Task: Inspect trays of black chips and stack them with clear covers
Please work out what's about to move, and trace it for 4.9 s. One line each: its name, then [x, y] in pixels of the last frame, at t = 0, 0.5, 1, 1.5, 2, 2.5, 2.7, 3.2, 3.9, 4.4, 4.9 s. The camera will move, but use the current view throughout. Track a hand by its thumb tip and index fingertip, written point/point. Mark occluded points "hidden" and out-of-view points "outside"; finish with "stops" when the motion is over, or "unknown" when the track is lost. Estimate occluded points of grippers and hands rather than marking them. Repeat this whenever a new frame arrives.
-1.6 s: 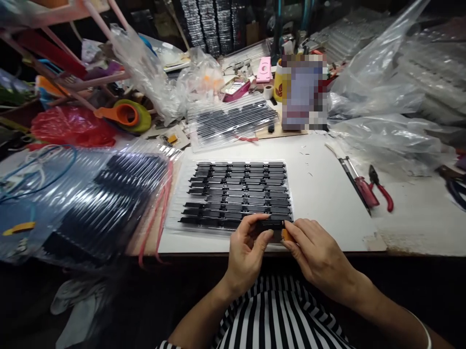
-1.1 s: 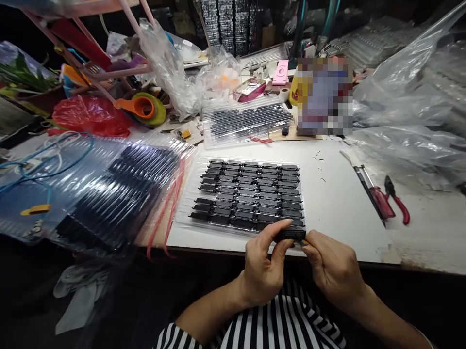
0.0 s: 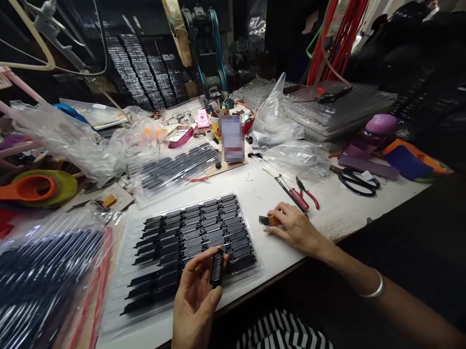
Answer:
black chip with metal pins: [217, 268] [210, 278] [215, 271] [220, 267] [220, 269] [219, 274] [218, 270] [219, 281] [227, 276] stops
left hand: [220, 280]/[209, 254] [218, 291]/[207, 255] [221, 286]/[210, 251] [227, 280]/[213, 249] [228, 283]/[214, 251] [227, 286]/[213, 252] [208, 274]/[215, 251] [213, 273]/[220, 261] [231, 294]/[219, 260] [231, 294]/[220, 270] [237, 294]/[224, 272]
right hand: [268, 225]/[267, 219] [246, 179]/[248, 177] [252, 174]/[253, 175] [252, 175]/[253, 173] [258, 174]/[259, 169] [245, 171]/[246, 168] [255, 181]/[251, 179] [251, 243]/[251, 240] [235, 264]/[233, 271] [234, 265]/[232, 273] [231, 264]/[232, 271]

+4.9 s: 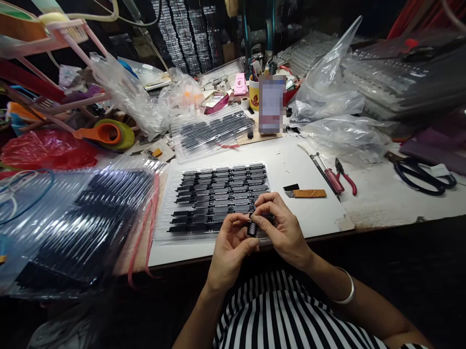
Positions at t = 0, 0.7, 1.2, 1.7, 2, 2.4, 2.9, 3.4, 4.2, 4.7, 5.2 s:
black chip with metal pins: [253, 226] [256, 227] [256, 228] [253, 226] [252, 227] [251, 223] [254, 225] [240, 223] [237, 232] [252, 237] [248, 238]
small black chip cover: [291, 187] [291, 187] [291, 187] [291, 187] [291, 187] [291, 187] [291, 187] [291, 187] [297, 212] [260, 235] [253, 237]
left hand: [258, 238]/[248, 220] [264, 239]/[250, 224] [264, 240]/[249, 223] [261, 237]/[246, 222] [261, 238]/[246, 222] [256, 237]/[245, 220] [258, 238]/[247, 218] [245, 239]/[238, 206] [239, 250]/[238, 213] [257, 258]/[251, 221] [256, 257]/[248, 221]
right hand: [255, 215]/[255, 220] [266, 220]/[258, 223] [265, 224]/[256, 224] [271, 230]/[252, 218] [268, 227]/[250, 219] [278, 221]/[263, 213] [283, 220]/[270, 212] [299, 185]/[301, 185] [297, 219]/[294, 203] [264, 247]/[264, 224] [258, 248]/[253, 226]

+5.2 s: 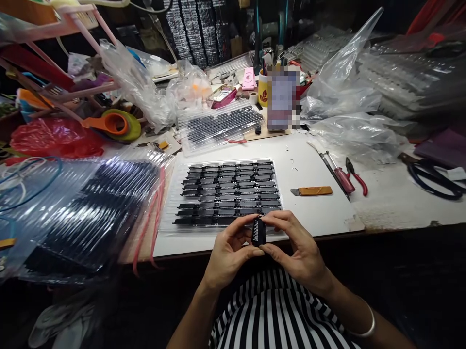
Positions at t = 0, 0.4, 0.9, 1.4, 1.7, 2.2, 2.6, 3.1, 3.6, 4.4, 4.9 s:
clear tray of black chips: [225, 194] [225, 194] [225, 194] [225, 194] [225, 194] [225, 194] [225, 194] [225, 194] [229, 195] [242, 224] [234, 215]
orange utility knife: [312, 191] [312, 191] [312, 191] [312, 191] [312, 191] [312, 191] [312, 191] [305, 193] [327, 188] stops
black chip with metal pins: [256, 233] [259, 235] [257, 235] [255, 240] [262, 251] [255, 260] [177, 205] hidden hidden hidden hidden
left hand: [264, 252]/[257, 216] [268, 255]/[260, 218] [259, 242]/[261, 228] [257, 246]/[259, 235] [252, 255]/[260, 246] [253, 265]/[258, 261] [172, 210]/[179, 206] [180, 197]/[172, 186] [185, 191]/[175, 176] [150, 265]/[154, 251] [154, 217]/[173, 208]
right hand: [267, 243]/[262, 220] [270, 243]/[265, 223] [271, 234]/[267, 234] [273, 240]/[267, 242] [273, 256]/[267, 239] [260, 263]/[248, 257] [274, 246]/[265, 221] [309, 197]/[304, 187] [297, 204]/[290, 190] [322, 246]/[316, 225] [292, 188]/[276, 189]

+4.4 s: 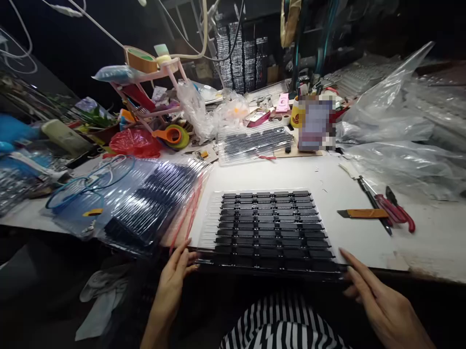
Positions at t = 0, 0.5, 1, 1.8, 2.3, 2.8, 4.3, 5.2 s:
clear tray of black chips: [266, 233] [260, 222] [259, 217] [257, 222] [254, 220] [260, 226] [253, 213] [255, 217]
left hand: [187, 249]/[189, 240] [195, 211]/[207, 207] [189, 209]/[200, 195] [196, 218]/[196, 198] [197, 218]/[200, 198] [196, 216]/[200, 198] [194, 216]/[192, 200] [196, 215]/[195, 198]
right hand: [351, 274]/[344, 253] [320, 207]/[303, 206] [336, 204]/[309, 198] [317, 207]/[298, 205] unknown

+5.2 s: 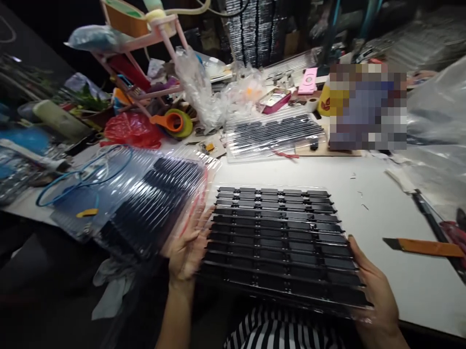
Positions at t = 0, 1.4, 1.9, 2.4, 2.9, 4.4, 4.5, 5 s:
clear tray of black chips: [275, 242] [266, 234] [269, 225] [267, 223] [275, 225] [274, 228] [274, 226] [273, 215]
right hand: [343, 238]/[342, 236] [342, 233]/[320, 222] [346, 232]/[336, 222] [347, 234]/[337, 226] [345, 238]/[340, 228] [357, 242]/[338, 234] [358, 241]/[336, 233] [361, 244]/[349, 222]

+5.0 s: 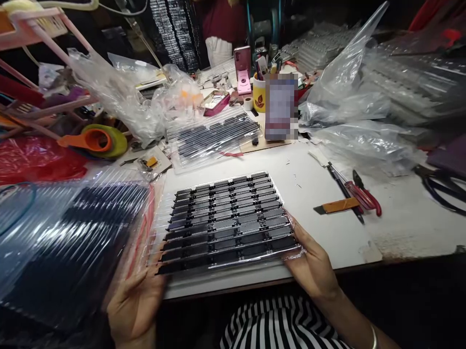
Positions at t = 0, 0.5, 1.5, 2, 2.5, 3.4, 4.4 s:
left hand: [138, 267]/[141, 240] [152, 276]/[143, 235] [151, 272]/[154, 237] [151, 268]/[156, 237] [152, 272]/[156, 236] [154, 258]/[158, 236] [158, 257]/[153, 237]

